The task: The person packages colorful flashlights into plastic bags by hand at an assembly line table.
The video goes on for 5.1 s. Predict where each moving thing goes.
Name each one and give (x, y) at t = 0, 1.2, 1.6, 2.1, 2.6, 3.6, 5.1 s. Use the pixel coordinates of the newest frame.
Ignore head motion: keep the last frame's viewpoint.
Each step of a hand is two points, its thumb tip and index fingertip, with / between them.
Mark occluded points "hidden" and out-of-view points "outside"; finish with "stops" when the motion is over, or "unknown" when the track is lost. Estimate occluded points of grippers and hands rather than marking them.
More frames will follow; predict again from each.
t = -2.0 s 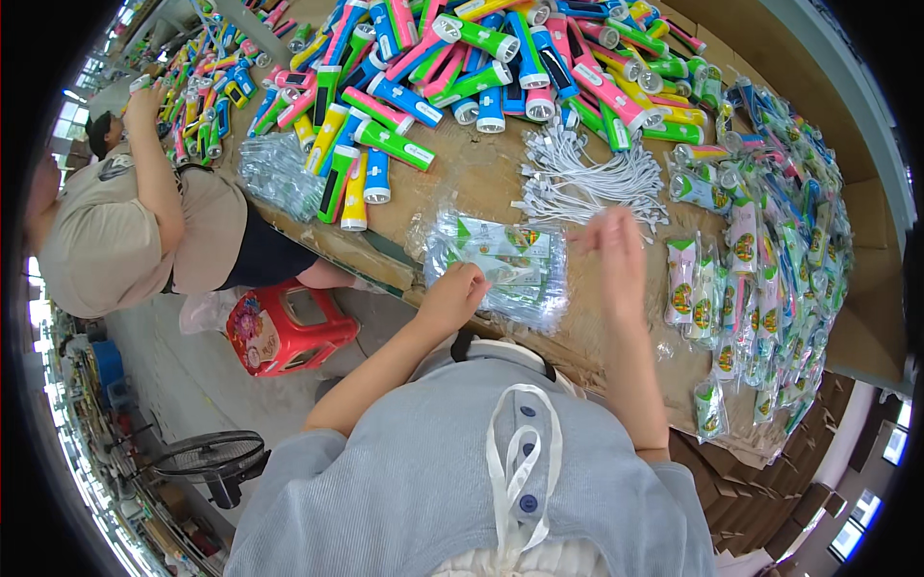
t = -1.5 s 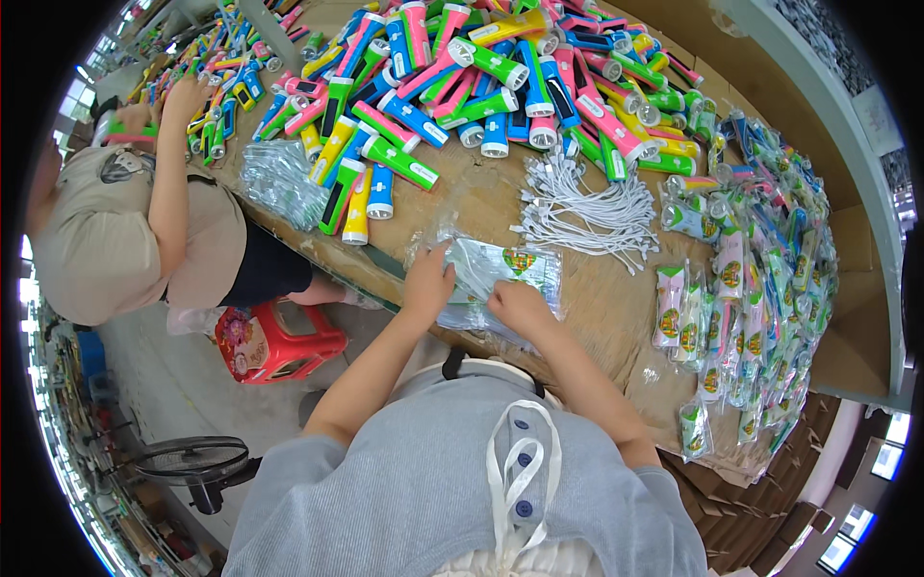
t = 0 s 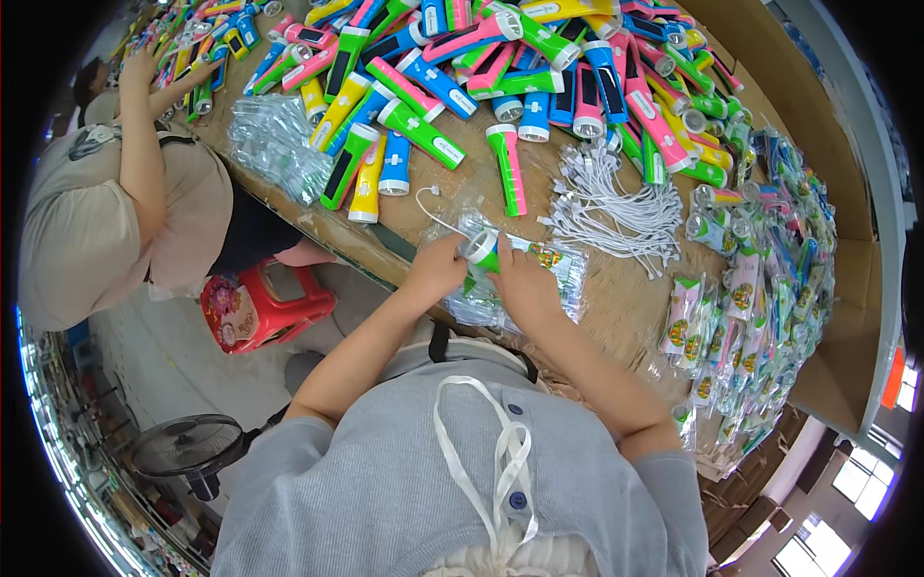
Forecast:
green and blue flashlight: (489, 254) (487, 264) (523, 273) (624, 330) (762, 348) hidden hidden
printed clear plastic bag: (513, 265) (505, 268) (516, 279) (611, 319) (761, 346) hidden hidden
printed clear plastic bag: hidden hidden hidden hidden (521, 251) (519, 275) (516, 280)
left hand: (462, 261)/(466, 249) (463, 262)/(464, 229) (475, 265)/(482, 232) (563, 291)/(560, 284) (491, 270)/(491, 242) (516, 265)/(518, 263) (470, 316)/(474, 310)
right hand: (496, 277)/(504, 237) (502, 305)/(505, 305) (556, 285)/(552, 274) (662, 314)/(678, 317) (742, 358)/(753, 358) (530, 276)/(536, 272) (544, 275)/(546, 270)

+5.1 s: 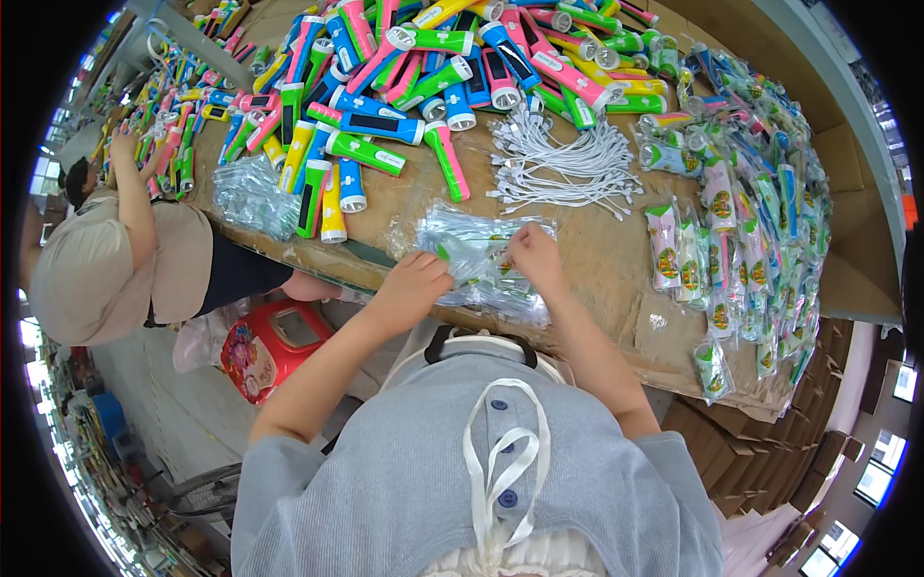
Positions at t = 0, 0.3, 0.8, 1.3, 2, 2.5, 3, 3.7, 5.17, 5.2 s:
green and pink flashlight: (448, 160) (448, 160) (448, 160) (448, 160) (448, 160) (448, 160) (460, 161) (445, 266) (803, 218) (807, 215)
printed clear plastic bag: (479, 252) (481, 256) (487, 256) (472, 264) (475, 260) (463, 274) (458, 258) (457, 284) (803, 218) (806, 215)
short white cable: hidden hidden (502, 206) (453, 259) (473, 251) (455, 252) (436, 253) hidden hidden hidden
left hand: (441, 295)/(442, 288) (439, 282)/(436, 273) (475, 274)/(481, 265) (418, 253)/(420, 250) (429, 274)/(440, 264) (418, 277)/(422, 268) (401, 279)/(399, 273) (396, 271)/(393, 264) (445, 250)/(447, 233) (441, 254)/(443, 233)
right hand: (510, 244)/(512, 239) (529, 172)/(519, 155) (555, 165)/(530, 185) (464, 255)/(468, 253) (469, 204)/(474, 199) (445, 278)/(449, 282) (450, 152)/(467, 154) (455, 278)/(434, 249) (822, 242)/(827, 246) (831, 247)/(839, 250)

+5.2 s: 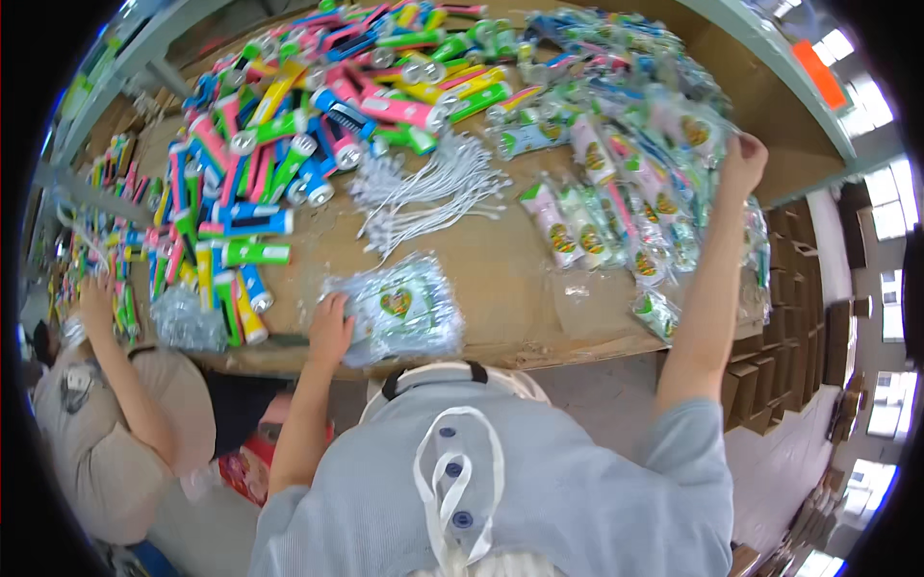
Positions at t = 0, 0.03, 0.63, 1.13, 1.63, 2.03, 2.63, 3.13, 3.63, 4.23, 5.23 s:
pink and yellow flashlight: hidden hidden (271, 276) (271, 276) (271, 276) (271, 276) (271, 276) (277, 276) (259, 289) (337, 336) (370, 293)
printed clear plastic bag: (390, 303) (390, 303) (390, 303) (394, 309) (406, 337) (385, 372) (310, 356) (299, 345) (318, 329) (353, 334) (375, 298)
left hand: (355, 312)/(350, 296) (353, 316)/(347, 297) (384, 298)/(381, 285) (394, 301)/(389, 296) (401, 336)/(401, 330) (374, 378)/(373, 370) (293, 343)/(280, 328) (281, 362)/(274, 349) (298, 325)/(301, 310) (303, 322)/(306, 316) (346, 315)/(337, 307)
right hand: (719, 139)/(728, 140) (733, 139)/(744, 137) (403, 288)/(398, 276) (408, 292)/(405, 284) (412, 321)/(411, 313) (390, 355)/(396, 354) (340, 353)/(339, 344) (305, 295)/(308, 271) (276, 303)/(293, 251) (357, 346)/(333, 323) (419, 202)/(413, 199)

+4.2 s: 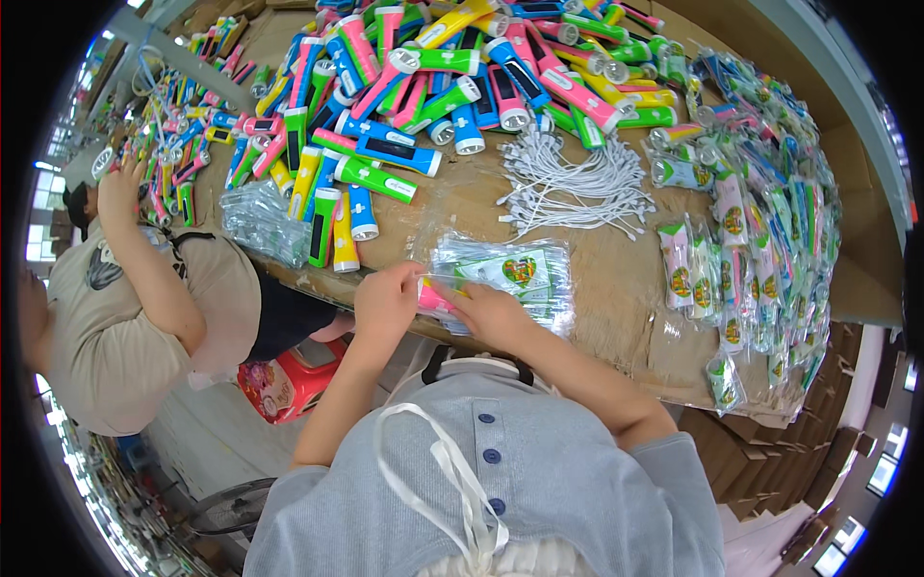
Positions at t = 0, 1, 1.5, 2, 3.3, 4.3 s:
pink and yellow flashlight: (446, 300) (491, 266) (507, 276) (505, 256) (480, 227) (491, 284)
printed clear plastic bag: (462, 303) (492, 272) (508, 284) (501, 267) (480, 240) (491, 285)
short white cable: hidden (539, 214) (484, 247) (482, 255) hidden hidden
left hand: (413, 274)/(417, 267) (454, 278)/(446, 266) (487, 268)/(485, 265) (468, 247)/(465, 245) (456, 246)/(448, 231) (444, 268)/(432, 267)
right hand: (457, 315)/(440, 283) (560, 192)/(555, 187) (519, 229)/(512, 227) (517, 282)/(518, 278) (480, 265)/(483, 260) (548, 304)/(550, 298)

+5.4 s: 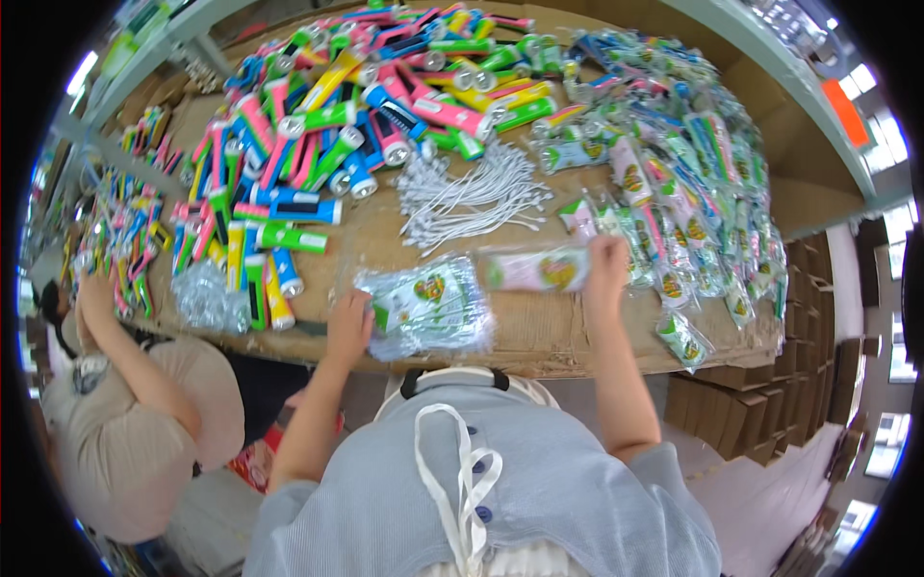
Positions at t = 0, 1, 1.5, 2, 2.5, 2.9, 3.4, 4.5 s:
pink and yellow flashlight: (534, 270) (709, 127) stops
printed clear plastic bag: (534, 270) (709, 127) stops
printed clear plastic bag: (420, 290) (420, 290) (420, 288) (421, 290) (407, 294) (417, 296) (409, 303) (386, 317)
short white cable: hidden hidden hidden hidden hidden hidden (397, 289) (394, 314)
left hand: (374, 313)/(370, 299) (408, 292)/(407, 284) (420, 287)/(415, 285) (421, 294)/(422, 285) (430, 343)/(423, 337) (425, 337)/(421, 328) (381, 316)/(376, 313) (377, 326)/(376, 321)
right hand: (597, 240)/(598, 246) (458, 276)/(454, 262) (457, 278)/(459, 273) (437, 288)/(440, 281) (435, 280)/(440, 259) (464, 211)/(474, 214) (418, 256)/(412, 269) (392, 248)/(412, 245)

